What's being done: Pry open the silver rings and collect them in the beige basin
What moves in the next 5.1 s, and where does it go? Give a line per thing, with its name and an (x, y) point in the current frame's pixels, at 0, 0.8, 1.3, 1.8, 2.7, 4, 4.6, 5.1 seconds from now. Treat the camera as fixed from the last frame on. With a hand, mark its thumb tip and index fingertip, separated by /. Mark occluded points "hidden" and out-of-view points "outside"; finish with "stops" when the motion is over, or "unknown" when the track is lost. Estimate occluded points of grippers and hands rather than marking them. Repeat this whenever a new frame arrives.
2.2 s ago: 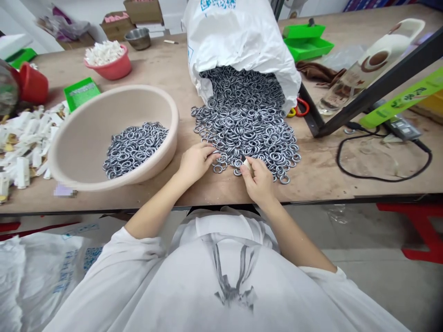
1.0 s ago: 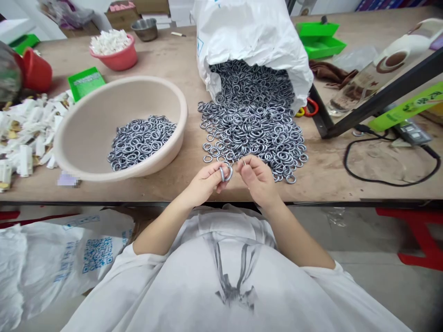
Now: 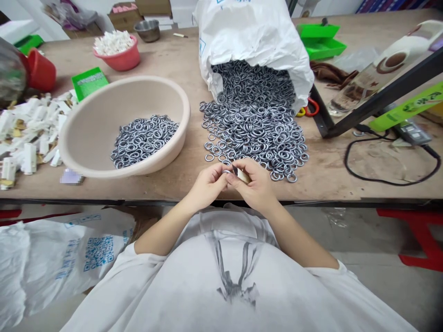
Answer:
small white-handled knife: (242, 174) (244, 170) (243, 168) (236, 176) (242, 171) (229, 163) (237, 167) (238, 166)
silver ring: (228, 172) (227, 174) (224, 170) (226, 172) (231, 173) (205, 169) hidden hidden
left hand: (236, 173)/(229, 179) (234, 171)/(235, 171) (232, 167)/(230, 169) (234, 179)/(226, 172) (234, 167)/(233, 179) (208, 163)/(210, 162) (229, 167)/(228, 179) (227, 169)/(223, 181)
right hand: (226, 177)/(228, 172) (232, 170)/(230, 169) (230, 169)/(229, 160) (223, 187)/(221, 172) (229, 176)/(229, 174) (224, 169)/(228, 164) (225, 165)/(225, 176) (226, 167)/(224, 172)

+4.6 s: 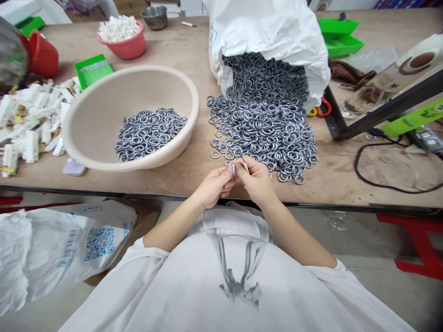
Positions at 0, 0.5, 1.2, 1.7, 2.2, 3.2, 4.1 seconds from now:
small white-handled knife: (245, 166) (246, 164) (232, 178) (231, 164) (240, 166) (231, 176) (224, 154)
silver ring: (233, 170) (231, 171) (229, 172) (210, 167) hidden hidden hidden
silver ring: hidden hidden (229, 164) (229, 167) (229, 170) (226, 170) (213, 176)
bunch of silver rings: hidden hidden hidden (206, 178) (218, 176) hidden (206, 188)
left hand: (238, 166)/(235, 177) (235, 167)/(229, 179) (233, 168)/(224, 177) (213, 167)/(216, 162) (232, 174)/(230, 172) (229, 164)/(222, 178) (216, 173)/(215, 186)
right hand: (233, 163)/(232, 174) (235, 165)/(231, 170) (225, 182)/(237, 191) (226, 167)/(230, 163) (230, 168)/(236, 178) (227, 180)/(232, 188) (219, 156)/(223, 155)

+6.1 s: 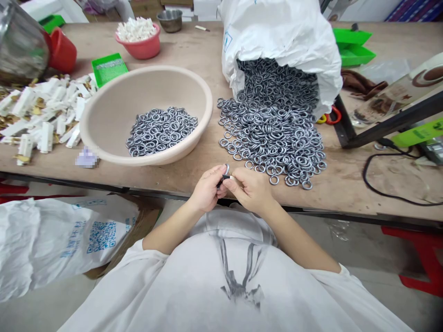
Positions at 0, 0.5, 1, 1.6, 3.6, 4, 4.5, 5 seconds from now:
small white-handled knife: (230, 178) (230, 177) (239, 157) (244, 164) (243, 157) (239, 168) (232, 174) (243, 156)
bunch of silver rings: (219, 184) (218, 184) (216, 184) (216, 173) (214, 173) (216, 179) (220, 188) (220, 190)
right hand: (225, 180)/(237, 189) (224, 179)/(235, 190) (234, 158)/(241, 158) (233, 159)/(235, 170) (233, 158)/(239, 169) (227, 167)/(230, 171) (226, 177)/(233, 185) (229, 153)/(236, 162)

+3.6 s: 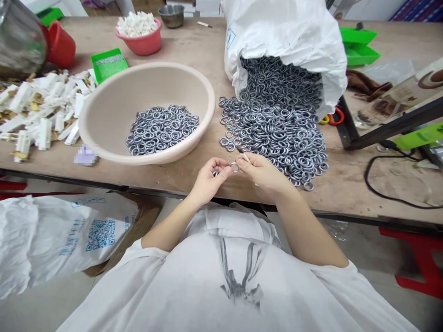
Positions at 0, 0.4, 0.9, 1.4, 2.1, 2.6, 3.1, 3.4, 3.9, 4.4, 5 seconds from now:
small white-handled knife: (245, 158) (241, 169) (234, 174) (244, 157) (250, 158) (249, 171) (233, 174) (232, 177) (234, 174) (245, 172) (232, 172)
silver ring: hidden hidden hidden hidden (235, 160) (232, 169) (228, 167) (229, 168) (231, 167) (235, 172) (221, 166)
bunch of silver rings: (215, 173) (218, 180) (221, 189) (221, 190) (219, 182) (226, 188) (221, 187) (222, 188) (223, 187) (225, 192) (216, 185)
left hand: (232, 167)/(225, 169) (232, 161)/(229, 176) (230, 162)/(224, 177) (234, 168)/(229, 184) (229, 161)/(222, 170) (236, 166)/(232, 179) (230, 163)/(225, 177) (231, 162)/(226, 176) (234, 164)/(226, 179) (237, 169)/(231, 181) (222, 160)/(221, 177)
right hand: (235, 158)/(241, 169) (229, 167)/(231, 171) (227, 178)/(234, 185) (231, 153)/(237, 162) (233, 158)/(238, 168) (228, 171)/(237, 175) (227, 178)/(235, 185) (225, 181)/(238, 188) (232, 172)/(240, 183) (226, 177)/(228, 170) (227, 176)/(233, 181)

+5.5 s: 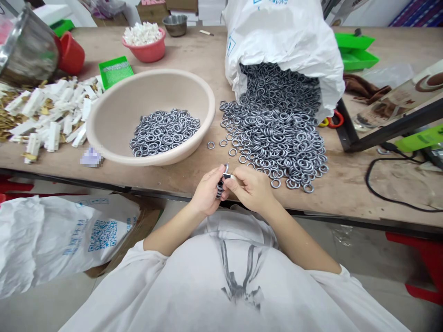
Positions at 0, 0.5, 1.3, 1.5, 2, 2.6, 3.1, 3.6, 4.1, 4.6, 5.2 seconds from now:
small white-handled knife: (230, 176) (231, 164) (232, 152) (236, 148) (247, 165) (239, 170) (232, 178) (237, 175) (242, 171) (212, 154) (244, 162)
silver ring: (226, 169) (231, 177) hidden hidden hidden hidden hidden hidden hidden hidden hidden
silver ring: hidden hidden hidden hidden (235, 178) (230, 171) (227, 171) (231, 180) hidden hidden hidden
silver ring: (210, 146) (210, 146) (210, 146) (210, 146) (210, 146) (210, 146) (210, 146) (210, 146) (210, 146) (210, 146) (238, 165)
bunch of silver rings: (220, 188) (223, 196) (216, 185) (213, 184) (226, 192) (225, 190) (222, 189) (224, 196) (224, 193) (217, 188) (216, 186)
left hand: (228, 164)/(223, 180) (234, 169)/(227, 186) (222, 172)/(226, 172) (220, 165)/(218, 174) (236, 169)/(239, 184) (232, 166)/(229, 180) (229, 166)/(227, 178) (234, 170)/(228, 184) (233, 171)/(229, 183) (225, 173)/(226, 180) (227, 168)/(218, 180)
right hand: (225, 179)/(238, 189) (244, 158)/(248, 172) (229, 155)/(233, 152) (232, 152)/(233, 155) (236, 166)/(236, 175) (226, 173)/(229, 168) (226, 182)/(236, 188) (241, 162)/(249, 177) (227, 174)/(229, 176) (217, 152)/(212, 146) (237, 166)/(239, 172)

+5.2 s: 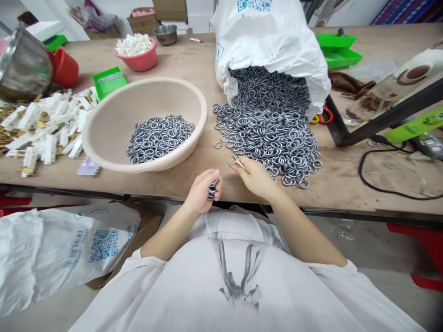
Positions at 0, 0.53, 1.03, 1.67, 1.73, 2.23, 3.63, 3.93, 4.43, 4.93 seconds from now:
small white-handled knife: (239, 163) (245, 167) (244, 166) (235, 170) (234, 170) (234, 172) (239, 173) stops
silver ring: (232, 166) (235, 179) (235, 177) (225, 176) (224, 176) (223, 175) (230, 177) stops
bunch of silver rings: (213, 188) (221, 183) (219, 188) (217, 184) (217, 184) (218, 186) (218, 182) stops
left hand: (222, 170)/(214, 182) (236, 176)/(234, 180) (226, 171)/(227, 179) (229, 171)/(225, 179) (230, 172)/(225, 179) (229, 171)/(223, 180) (232, 174)/(226, 182) stops
right hand: (233, 167)/(235, 173) (236, 167)/(244, 178) (233, 167)/(242, 179) (225, 174)/(228, 178) (223, 175)/(228, 179) (220, 176)/(224, 178) (224, 177)/(233, 183) stops

